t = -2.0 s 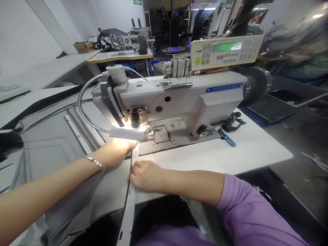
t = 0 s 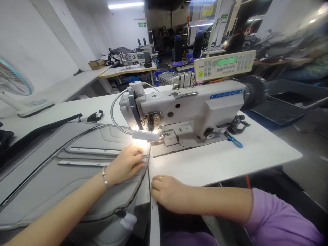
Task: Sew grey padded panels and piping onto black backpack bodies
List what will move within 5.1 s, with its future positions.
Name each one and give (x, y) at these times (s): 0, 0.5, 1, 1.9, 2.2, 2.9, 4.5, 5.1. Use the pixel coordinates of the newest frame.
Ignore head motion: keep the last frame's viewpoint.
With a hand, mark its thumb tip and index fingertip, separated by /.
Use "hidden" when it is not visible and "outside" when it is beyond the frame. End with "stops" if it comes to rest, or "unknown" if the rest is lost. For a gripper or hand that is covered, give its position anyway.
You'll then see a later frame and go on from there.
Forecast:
grey padded backpack panel: (85, 167) (90, 169) (96, 166) (97, 158) (98, 158) (98, 150) (114, 140) (103, 146)
long light grey edging strip: (154, 215) (148, 216) (149, 209) (148, 197) (147, 202) (149, 195) (148, 172) (146, 184)
left hand: (142, 166)/(138, 169) (142, 165)/(150, 158) (146, 159)/(150, 155) (148, 148)/(148, 151) (145, 167)/(151, 156) (147, 158)/(151, 153) unknown
right hand: (156, 195)/(157, 197) (150, 195)/(155, 197) (151, 187)/(154, 189) (150, 175)/(148, 173) (150, 178)/(151, 180) (153, 173)/(155, 177) (144, 166)/(144, 164) unknown

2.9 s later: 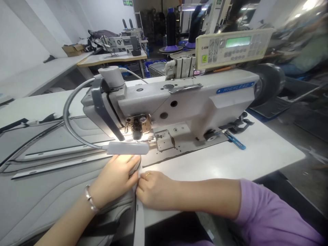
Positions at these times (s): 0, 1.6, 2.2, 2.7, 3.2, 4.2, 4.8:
grey padded backpack panel: (59, 171) (83, 154) (67, 163) (52, 172) (43, 171) (49, 158) (5, 176)
long light grey edging strip: (139, 219) (137, 190) (135, 206) (134, 220) (135, 239) (138, 214) (138, 242)
right hand: (143, 189)/(146, 193) (132, 182)/(132, 179) unknown

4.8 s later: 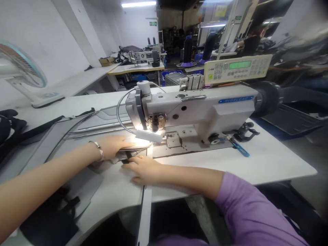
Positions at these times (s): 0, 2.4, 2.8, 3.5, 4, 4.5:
grey padded backpack panel: (77, 143) (94, 161) (85, 179) (85, 197) (88, 188) (89, 191)
long light grey edging strip: (146, 212) (148, 211) (142, 201) (142, 235) outside outside
left hand: (117, 150)/(135, 146) (149, 149)/(151, 146) (148, 149)/(149, 146) (145, 167)/(148, 161) stops
right hand: (131, 183)/(124, 168) (151, 172)/(150, 171) outside outside outside (150, 227)/(153, 231)

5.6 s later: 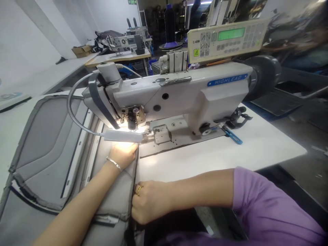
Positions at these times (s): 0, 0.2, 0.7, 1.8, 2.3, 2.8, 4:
grey padded backpack panel: (72, 174) (72, 171) (68, 179) (79, 162) (75, 164) (81, 154) (77, 151)
left hand: (132, 147)/(135, 150) (132, 145)/(136, 145) (130, 166)/(136, 161) (132, 144)/(129, 151) (130, 172)/(131, 165) (132, 154)/(133, 152) (130, 168)/(137, 158)
right hand: (136, 204)/(143, 207) (137, 198)/(144, 201) (137, 200)/(143, 202) (138, 181)/(143, 185) (144, 183)/(141, 181) (143, 167)/(142, 165) (143, 167)/(140, 164)

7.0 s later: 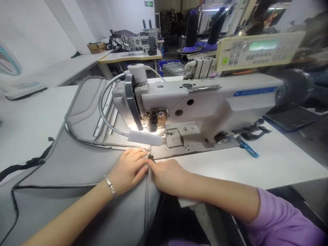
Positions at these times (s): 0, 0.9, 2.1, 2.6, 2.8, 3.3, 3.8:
grey padded backpack panel: (95, 150) (99, 136) (90, 141) (93, 131) (85, 138) outside outside
left hand: (145, 167)/(150, 161) (143, 148)/(145, 150) (142, 145)/(145, 147) (142, 145)/(146, 142) (139, 152)/(143, 149) outside outside/(18, 163)
right hand: (158, 175)/(151, 166) (151, 155)/(147, 151) (151, 153)/(146, 146) (150, 155)/(147, 148) (145, 168)/(143, 160) (126, 197)/(130, 176) (130, 217)/(139, 197)

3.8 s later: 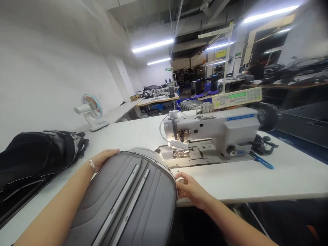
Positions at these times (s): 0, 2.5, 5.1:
black backpack body with orange stripe: (31, 178) hidden (64, 238)
left hand: (121, 150)/(120, 156) outside (93, 202)/(91, 205)
right hand: (176, 181)/(177, 180) outside (112, 208)/(109, 204)

